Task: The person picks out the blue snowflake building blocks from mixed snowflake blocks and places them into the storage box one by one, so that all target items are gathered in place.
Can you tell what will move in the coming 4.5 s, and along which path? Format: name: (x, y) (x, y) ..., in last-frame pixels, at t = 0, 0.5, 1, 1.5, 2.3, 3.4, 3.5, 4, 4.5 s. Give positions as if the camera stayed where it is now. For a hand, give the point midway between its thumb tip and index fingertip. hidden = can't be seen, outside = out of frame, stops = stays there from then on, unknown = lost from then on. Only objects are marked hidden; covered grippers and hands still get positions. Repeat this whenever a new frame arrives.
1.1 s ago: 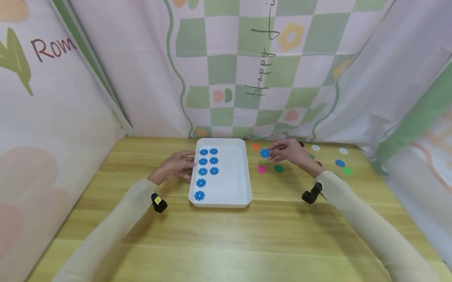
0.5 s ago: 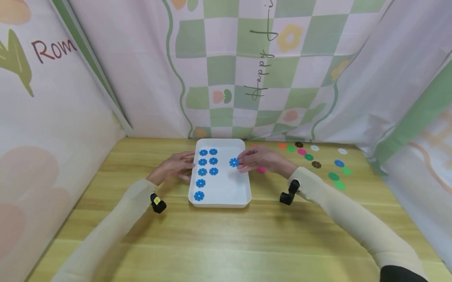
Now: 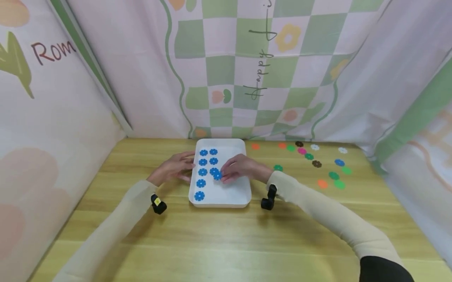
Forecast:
right hand: (231, 173) (227, 179) (228, 176) (236, 166) (270, 156) (325, 149) (330, 149) (347, 155) (347, 161)

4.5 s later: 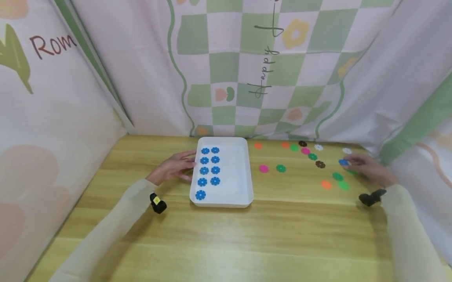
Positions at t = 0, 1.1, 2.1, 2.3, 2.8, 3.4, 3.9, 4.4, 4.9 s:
blue snowflake block: (344, 162) (344, 160) (302, 149) (288, 151) (259, 154) (230, 168) (218, 188) (216, 193) (215, 194)
right hand: (352, 162) (351, 160) (314, 149) (301, 150) (272, 151) (243, 165) (230, 184) (228, 190) (231, 185)

